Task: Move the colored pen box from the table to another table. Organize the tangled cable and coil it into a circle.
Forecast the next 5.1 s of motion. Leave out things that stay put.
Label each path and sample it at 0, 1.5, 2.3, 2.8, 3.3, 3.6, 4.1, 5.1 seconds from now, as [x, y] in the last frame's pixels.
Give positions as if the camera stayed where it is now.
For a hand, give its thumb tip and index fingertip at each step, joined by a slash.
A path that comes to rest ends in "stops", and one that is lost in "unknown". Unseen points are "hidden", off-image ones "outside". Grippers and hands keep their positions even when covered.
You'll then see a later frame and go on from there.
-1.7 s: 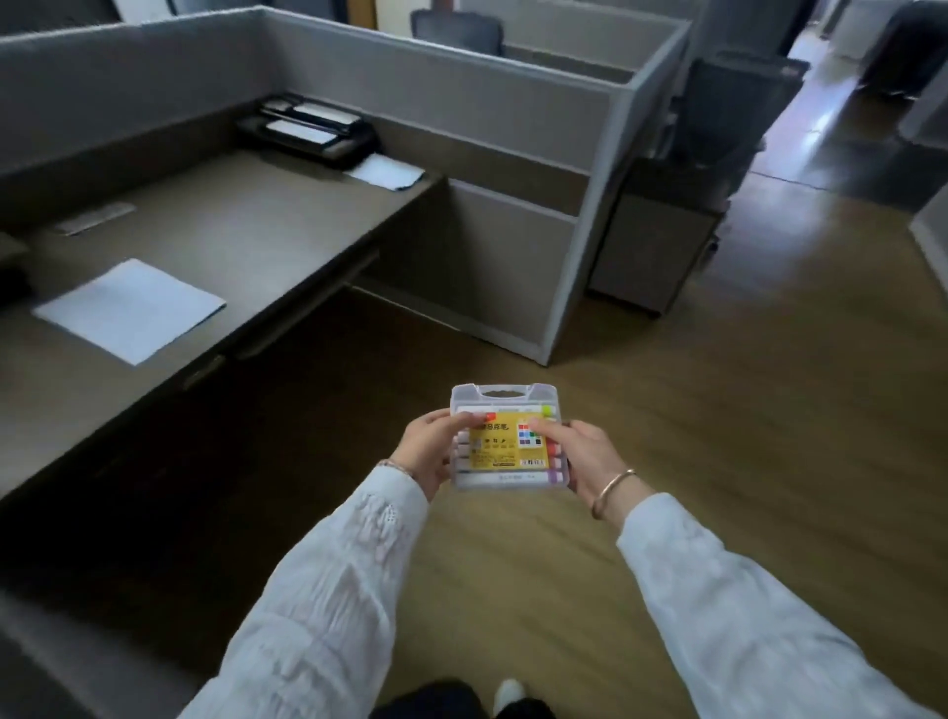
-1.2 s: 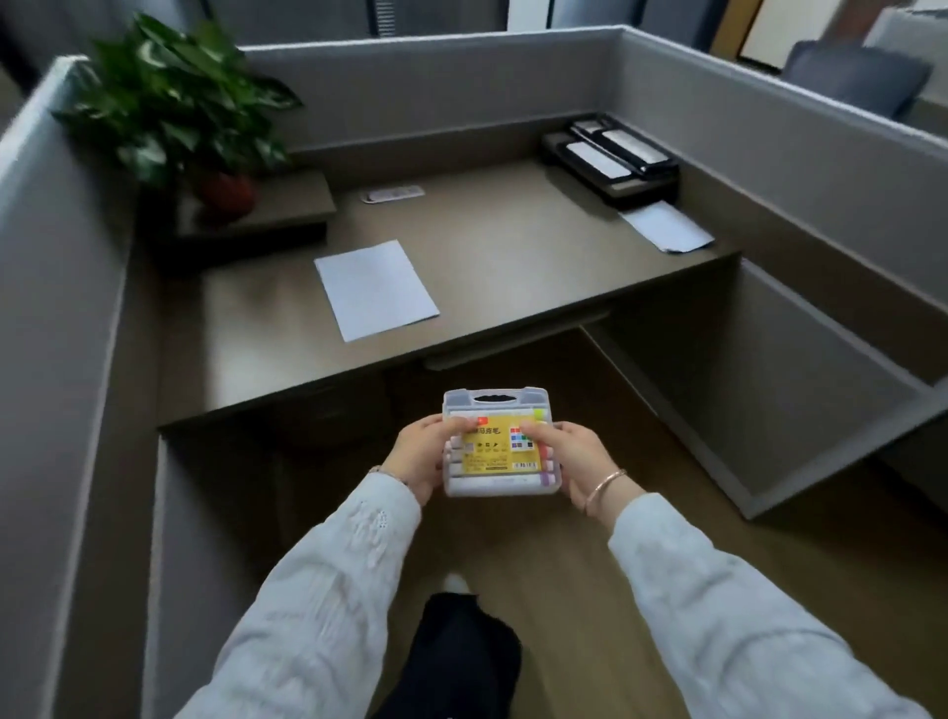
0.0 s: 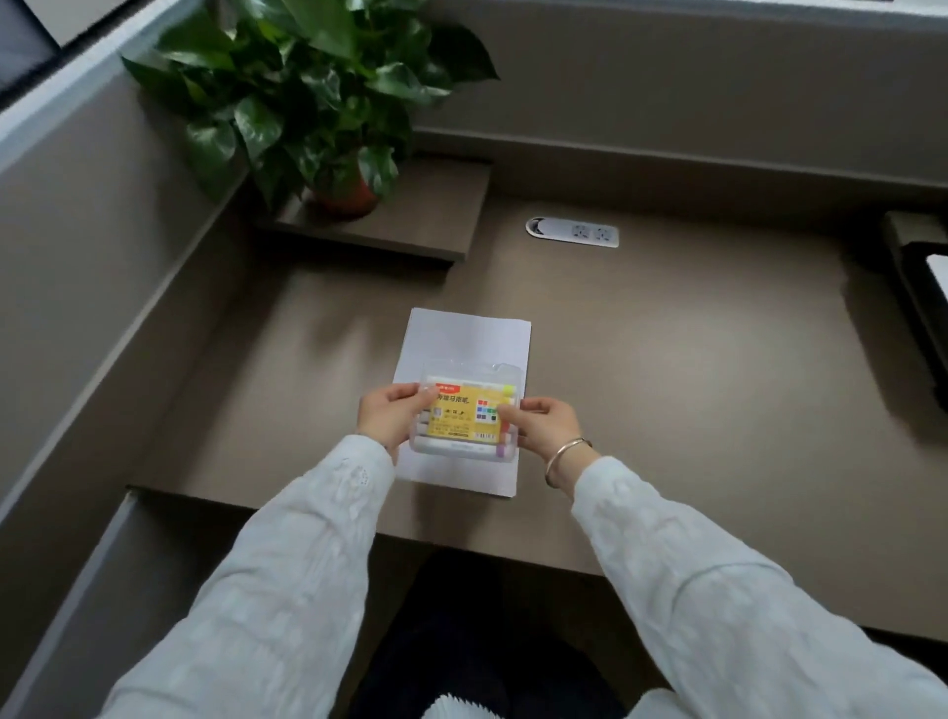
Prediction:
clear box of colored pens with yellow label: [467, 414] [429, 450] hidden hidden hidden hidden hidden hidden
left hand: [437, 392]/[425, 390] [241, 632]/[236, 612] unknown
right hand: [494, 409]/[513, 407] [309, 591]/[310, 591] outside outside outside outside outside [237, 29]/[239, 28]

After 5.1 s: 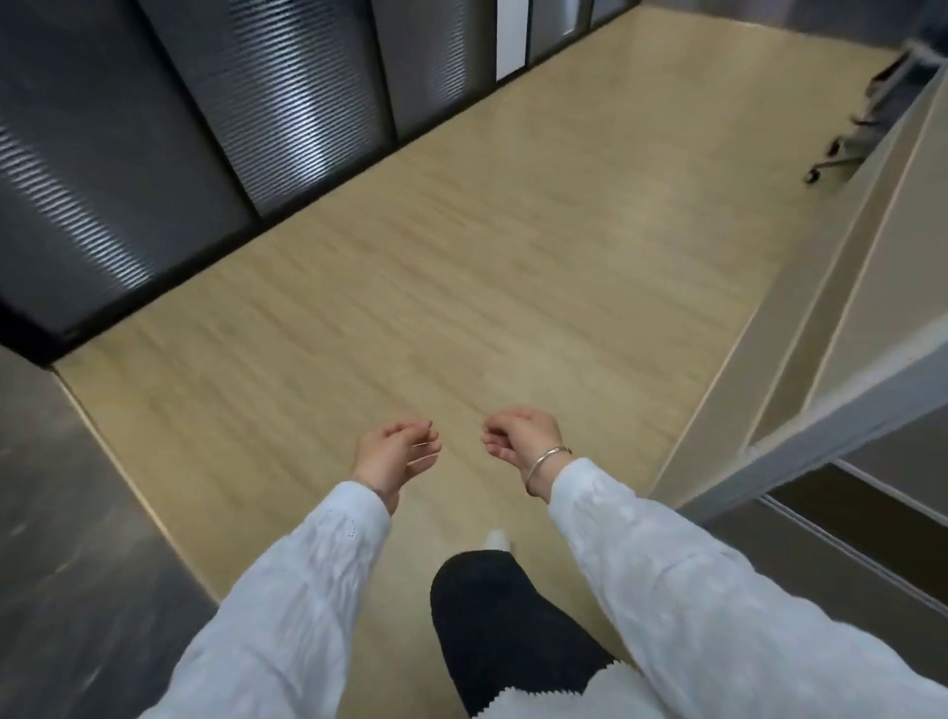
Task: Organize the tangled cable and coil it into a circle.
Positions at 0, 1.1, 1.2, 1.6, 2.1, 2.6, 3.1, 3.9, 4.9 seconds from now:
left hand: [427, 430]/[430, 429] [589, 64]/[593, 65] [611, 54]/[615, 56] [699, 6]/[703, 4] outside outside outside outside outside
right hand: [486, 428]/[490, 422] [617, 70]/[621, 65] [638, 60]/[642, 54] [721, 14]/[727, 7] outside outside outside outside outside

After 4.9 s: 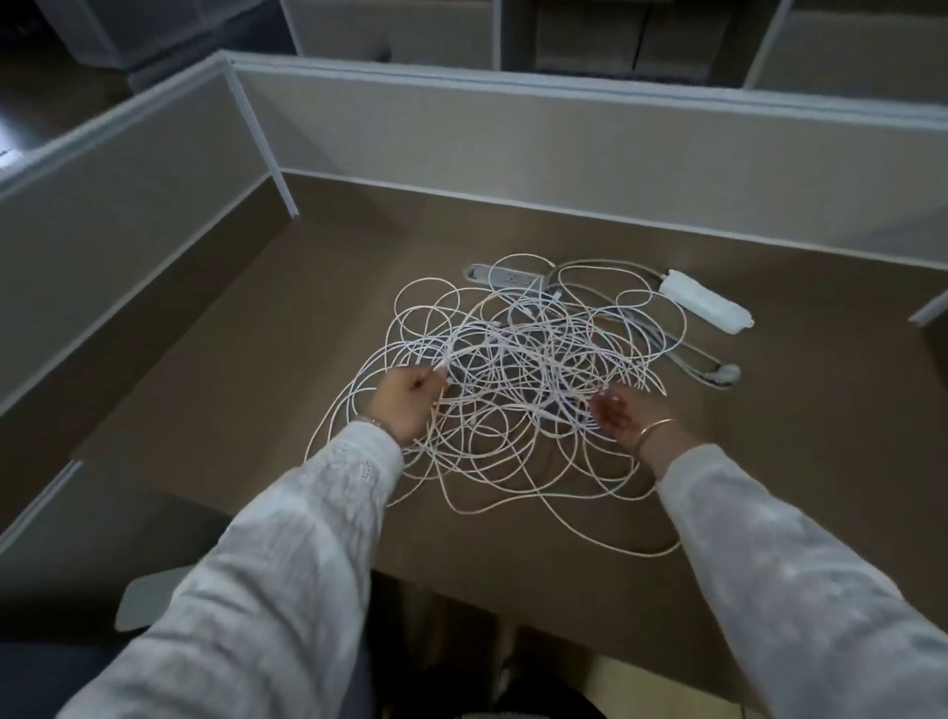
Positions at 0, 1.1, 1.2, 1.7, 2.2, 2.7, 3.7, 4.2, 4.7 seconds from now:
long white cable: [511, 385] [460, 274] [416, 306] [440, 332] [432, 387] [397, 304] [424, 346] [436, 334] [434, 352]
left hand: [447, 366]/[440, 405] [381, 252]/[389, 259] [402, 274]/[414, 283] [437, 331]/[416, 359] [445, 319]/[427, 358] [347, 235]/[332, 253] [410, 277]/[386, 280] [412, 253]/[394, 267] [420, 272]/[398, 288]
right hand: [604, 386]/[604, 393] [451, 294]/[430, 297] [409, 319]/[402, 321] [435, 333]/[439, 315] [424, 335]/[433, 352] [525, 315]/[522, 331] [399, 266]/[431, 283] [408, 332]/[428, 315] [443, 279]/[439, 283]

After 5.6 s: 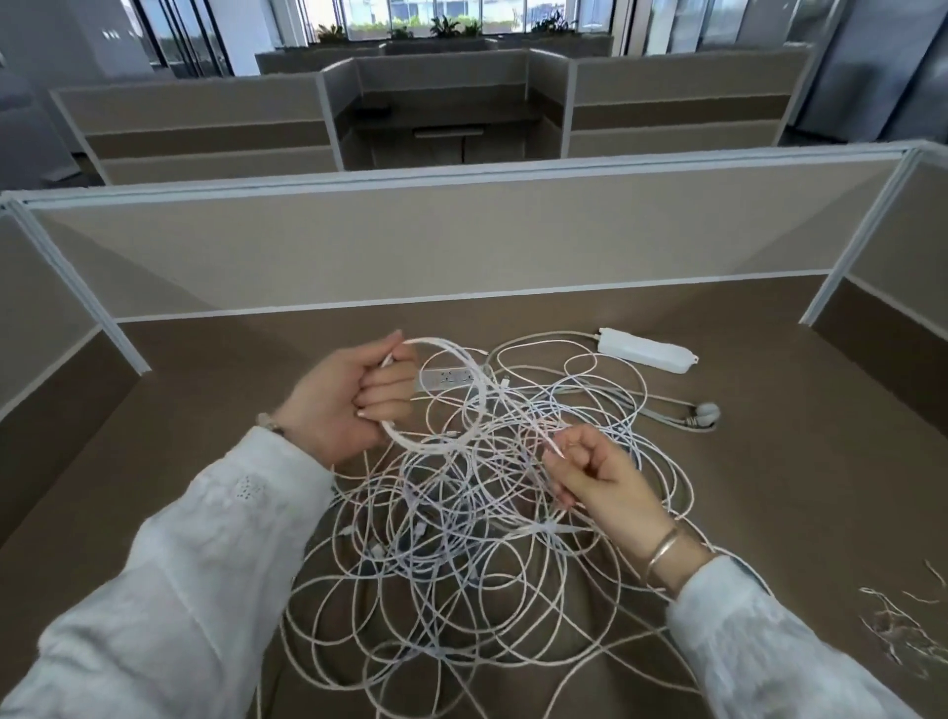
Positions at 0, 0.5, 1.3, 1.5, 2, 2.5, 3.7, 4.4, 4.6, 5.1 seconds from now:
long white cable: [440, 396] [391, 459] [317, 654] [318, 614] [313, 539] [313, 595] [298, 574] [317, 600] [304, 596] [307, 596]
left hand: [416, 335]/[400, 356] [365, 389]/[360, 423] [333, 588]/[292, 628] [326, 553]/[294, 591] [284, 490]/[275, 525] [330, 521]/[325, 564] [304, 506]/[289, 539] [316, 509]/[313, 551] [309, 505]/[308, 543] [303, 529]/[268, 577]
right hand: [545, 459]/[551, 458] [472, 544]/[482, 561] [341, 600]/[369, 590] [421, 596]/[441, 569] [453, 583]/[461, 592] [291, 612]/[315, 619] [324, 568]/[328, 555] [298, 542]/[299, 552] [277, 593]/[306, 511] [310, 544]/[302, 524]

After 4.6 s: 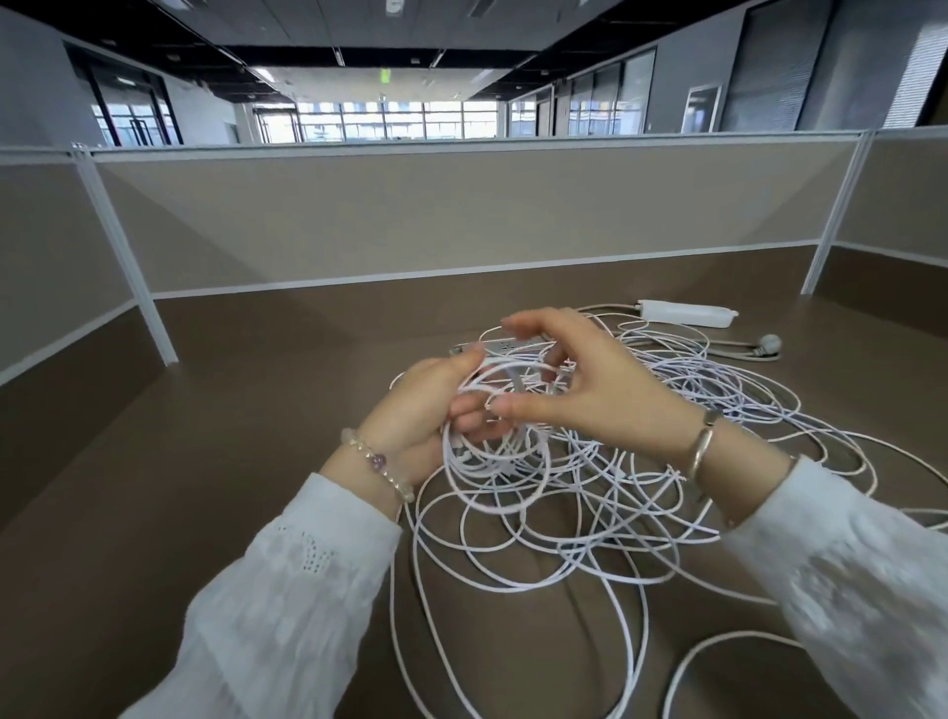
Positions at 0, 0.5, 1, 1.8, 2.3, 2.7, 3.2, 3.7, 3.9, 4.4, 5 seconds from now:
long white cable: [498, 437] [508, 429] [504, 449] [486, 436] [389, 360] [414, 355] [507, 418] [374, 349] [394, 351] [504, 426] [480, 417]
left hand: [485, 345]/[496, 376] [501, 346]/[480, 385] [505, 359]/[482, 404] [486, 350]/[486, 385] [353, 300]/[339, 332] [372, 295]/[380, 332] [497, 338]/[487, 378] [326, 299]/[318, 325] [348, 295]/[354, 326] [501, 363]/[482, 389] [466, 337]/[447, 369]
right hand: [494, 401]/[498, 332] [509, 364]/[485, 358] [503, 387]/[498, 370] [534, 436]/[514, 369] [618, 366]/[621, 378] [531, 405]/[539, 434] [506, 336]/[531, 336] [584, 381]/[587, 382] [531, 394]/[532, 397] [476, 379]/[510, 346] [531, 333]/[541, 340]

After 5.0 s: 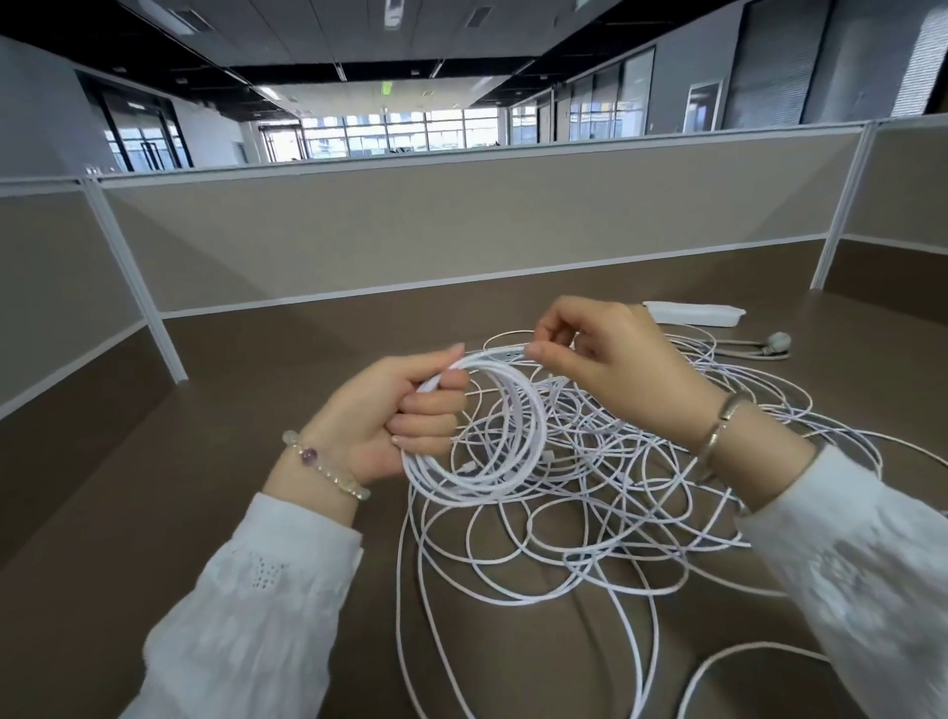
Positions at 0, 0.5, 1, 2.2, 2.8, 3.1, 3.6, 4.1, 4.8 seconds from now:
long white cable: [478, 430] [328, 358] [449, 385] [354, 357] [477, 434] [508, 450] [509, 452] [513, 417] [514, 405]
left hand: [462, 350]/[443, 383] [296, 316]/[297, 328] [430, 313]/[433, 357] [298, 298]/[297, 333] [493, 355]/[491, 400] [510, 342]/[495, 404] [493, 353]/[465, 419] [480, 329]/[458, 388] [478, 324]/[467, 379]
right hand: [527, 344]/[537, 350] [592, 397]/[605, 380] [455, 431]/[470, 435] [565, 387]/[579, 391] [463, 391]/[496, 379] [501, 414]/[482, 404] [503, 345]/[535, 402] [562, 324]/[568, 390] [551, 323]/[560, 386]

